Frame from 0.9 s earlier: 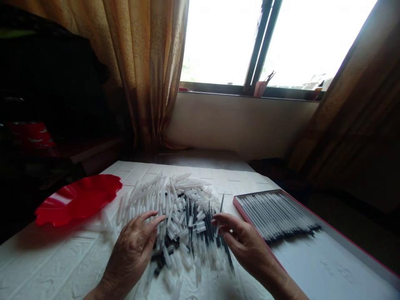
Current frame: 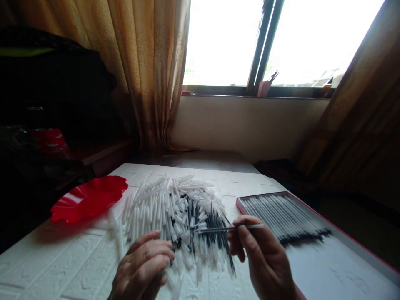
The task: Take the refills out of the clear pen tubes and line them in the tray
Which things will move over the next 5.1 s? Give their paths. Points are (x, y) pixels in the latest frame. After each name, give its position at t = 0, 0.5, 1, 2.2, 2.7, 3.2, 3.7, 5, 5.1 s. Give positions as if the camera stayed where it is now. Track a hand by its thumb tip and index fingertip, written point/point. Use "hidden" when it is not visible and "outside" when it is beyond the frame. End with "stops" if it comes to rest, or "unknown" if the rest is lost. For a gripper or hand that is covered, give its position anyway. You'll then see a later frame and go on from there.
black ink refill: (227, 228) (216, 245) (203, 256) hidden hidden hidden hidden hidden hidden
clear pen tube: hidden (178, 266) (177, 269) (176, 266) (179, 260) (182, 255) (181, 255) (175, 248) (183, 257)
left hand: (162, 266)/(170, 261) (177, 269)/(185, 259) (181, 270)/(188, 261) (176, 268)/(179, 265) (176, 275)/(182, 255) (177, 264)/(184, 263) (179, 263)/(185, 264) (173, 256)/(181, 246) (178, 264)/(189, 254)
right hand: (240, 226)/(232, 225) (228, 235)/(221, 240) (207, 254)/(201, 257) (181, 261)/(180, 266) (176, 270)/(165, 275) (198, 242)/(190, 246) (192, 245)/(183, 249) (192, 257)/(190, 259) (199, 253)/(197, 253)

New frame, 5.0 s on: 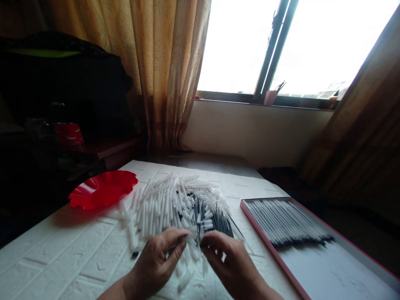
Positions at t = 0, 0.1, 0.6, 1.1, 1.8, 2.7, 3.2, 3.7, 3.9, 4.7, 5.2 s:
clear pen tube: (184, 238) (192, 247) (195, 248) (195, 251) (199, 260) (197, 259) (196, 253) (196, 253) (196, 254) stops
black pen end plug: (202, 244) (207, 243) (203, 247) (204, 249) hidden hidden (204, 252) (204, 252) (204, 254) stops
left hand: (183, 246)/(191, 237) (187, 253)/(197, 245) (188, 254)/(201, 245) (186, 256)/(200, 248) (192, 265)/(202, 260) (191, 263)/(202, 259) (190, 258)/(200, 255) (190, 258)/(200, 254) (191, 259)/(202, 256) (190, 258)/(200, 254) (191, 260)/(204, 253)
right hand: (201, 248)/(198, 250) (207, 245)/(205, 245) (205, 250)/(202, 246) (208, 250)/(202, 253) (206, 253)/(213, 277) (206, 253)/(210, 274) (207, 251)/(207, 261) (211, 255)/(206, 257) (208, 255)/(209, 264) (207, 256)/(211, 267) (206, 256)/(214, 281)

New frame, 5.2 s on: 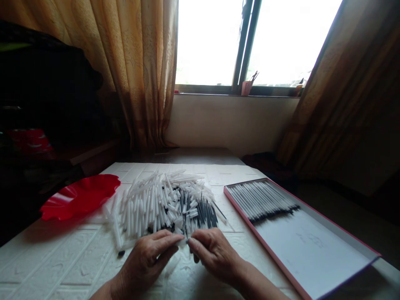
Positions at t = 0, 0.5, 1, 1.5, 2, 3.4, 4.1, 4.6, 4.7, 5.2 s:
clear pen tube: (182, 242) (182, 234) (188, 240) (165, 254) (168, 237) (182, 242) (183, 250) stops
black pen end plug: (188, 241) (200, 228) (205, 244) (167, 283) hidden hidden hidden hidden hidden hidden
clear pen cap: hidden hidden hidden hidden (184, 255) (195, 235) (189, 249) stops
left hand: (175, 247)/(187, 239) (171, 241)/(177, 236) (171, 241)/(172, 236) (163, 225)/(169, 233) (172, 238)/(178, 238) (177, 250)/(185, 247) (178, 254)/(183, 260) (179, 257)/(181, 266) (179, 257)/(181, 267) (181, 255)/(185, 263)
right hand: (189, 241)/(197, 261) (200, 224)/(195, 225) (207, 247)/(204, 252) (185, 264)/(181, 272) (191, 259)/(186, 254) (191, 236)/(194, 233) (188, 252)/(186, 261) (186, 255)/(185, 263) (186, 255)/(185, 263) (186, 253)/(186, 259)

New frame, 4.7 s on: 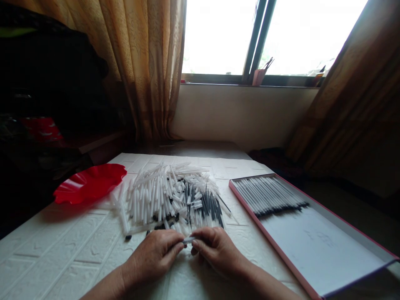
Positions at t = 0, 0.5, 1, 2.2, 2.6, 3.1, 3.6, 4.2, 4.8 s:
clear pen tube: (186, 241) (188, 240) (198, 213) (245, 194) (245, 192) hidden hidden hidden hidden
clear pen cap: (192, 239) (192, 239) (215, 204) hidden hidden hidden hidden hidden hidden
black ink refill: hidden hidden hidden hidden hidden hidden hidden (202, 213) (147, 202)
left hand: (183, 245)/(184, 254) (185, 243)/(188, 250) (177, 228)/(178, 235) (177, 229)/(173, 240) (171, 219)/(170, 229) (162, 210)/(163, 219) (166, 214)/(166, 224) (170, 219)/(171, 226) (151, 201)/(157, 210)
right hand: (189, 243)/(188, 251) (189, 241)/(189, 247) (210, 207)/(207, 208) (244, 192)/(246, 190) (242, 193)/(246, 193) (219, 197)/(221, 203) (209, 212)/(210, 214) (208, 217)/(205, 227) (177, 249)/(176, 252)

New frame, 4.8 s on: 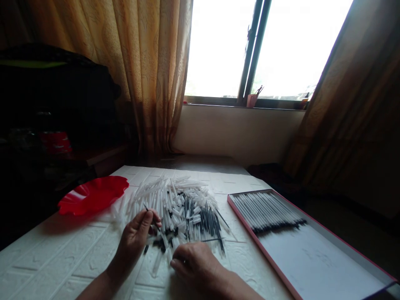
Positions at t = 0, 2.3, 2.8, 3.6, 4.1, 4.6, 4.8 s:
black ink refill: (150, 213) hidden hidden (177, 238) (175, 233) (168, 236) (166, 239)
clear pen tube: hidden (202, 212) (202, 214) (197, 222) (197, 219) (196, 219) (190, 228)
right hand: (175, 264)/(175, 268) (190, 219)/(189, 220) (188, 221)/(186, 222) (179, 233)/(179, 235) (185, 222)/(184, 227) (185, 224)/(183, 226) (178, 232)/(175, 235)

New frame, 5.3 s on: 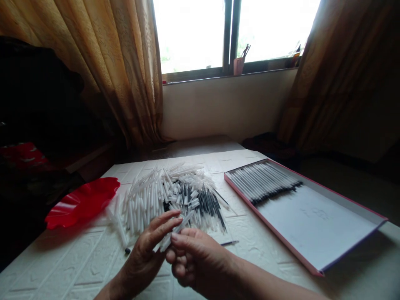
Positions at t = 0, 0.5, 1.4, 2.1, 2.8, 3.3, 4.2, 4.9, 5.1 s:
clear pen tube: (177, 231) (168, 241) (135, 205) (135, 211) (166, 217) (176, 224) stops
black pen end plug: hidden hidden hidden hidden (183, 214) (183, 218) (184, 223) stops
left hand: (168, 245)/(177, 221) (166, 240)/(175, 232) (140, 202)/(141, 202) (137, 203)/(142, 209) (161, 224)/(168, 219) (168, 231)/(177, 224) (170, 235)/(179, 227) stops
right hand: (171, 231)/(172, 246) (168, 244)/(169, 269) (215, 205)/(217, 210) (176, 234)/(177, 238) (183, 217)/(179, 217) (184, 219)/(181, 219) (185, 223)/(182, 223) (188, 223)/(183, 219) (189, 223)/(185, 225)

